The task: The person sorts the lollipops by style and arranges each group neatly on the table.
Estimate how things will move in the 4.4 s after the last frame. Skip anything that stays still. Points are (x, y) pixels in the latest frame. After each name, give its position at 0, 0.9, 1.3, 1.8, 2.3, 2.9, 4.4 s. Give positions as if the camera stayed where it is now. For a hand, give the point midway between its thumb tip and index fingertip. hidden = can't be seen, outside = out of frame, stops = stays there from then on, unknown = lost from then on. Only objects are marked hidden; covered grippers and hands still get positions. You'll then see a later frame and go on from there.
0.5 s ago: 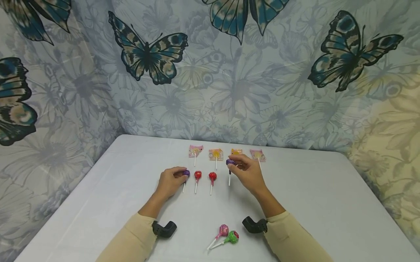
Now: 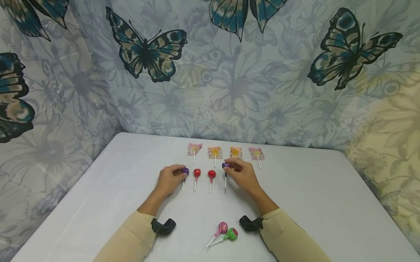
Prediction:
purple round lollipop: (225, 169) (225, 176) stops
right hand: (230, 165) (229, 173) (230, 173) (230, 174) (230, 174) (237, 166) (226, 220)

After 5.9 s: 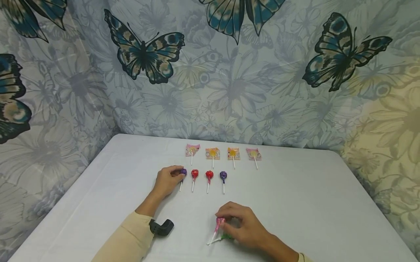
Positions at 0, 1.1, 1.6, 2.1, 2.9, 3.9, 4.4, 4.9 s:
pink round lollipop: (219, 223) (227, 213) (241, 190) (245, 171) (241, 169) (237, 178) stops
right hand: (223, 222) (231, 212) (246, 188) (250, 170) (246, 166) (242, 174) stops

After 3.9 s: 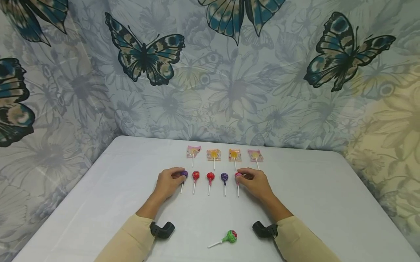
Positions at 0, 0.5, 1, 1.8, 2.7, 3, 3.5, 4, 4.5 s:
green round lollipop: (230, 237) (230, 237) (230, 237) (230, 237) (230, 237) (230, 237) (230, 237) (230, 231) (237, 224)
right hand: (243, 175) (242, 176) (243, 175) (251, 175) (238, 218) (233, 232) (234, 240) (235, 233) (239, 224)

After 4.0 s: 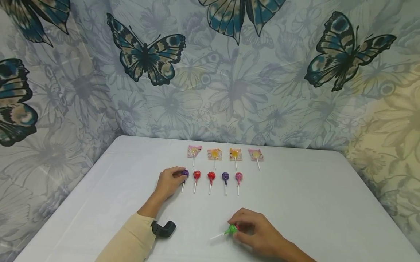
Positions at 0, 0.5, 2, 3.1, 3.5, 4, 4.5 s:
green round lollipop: (231, 230) (238, 223) (262, 172) (256, 174) (254, 176) (253, 178) (251, 179)
right hand: (236, 232) (239, 223) (267, 169) (261, 170) (260, 173) stops

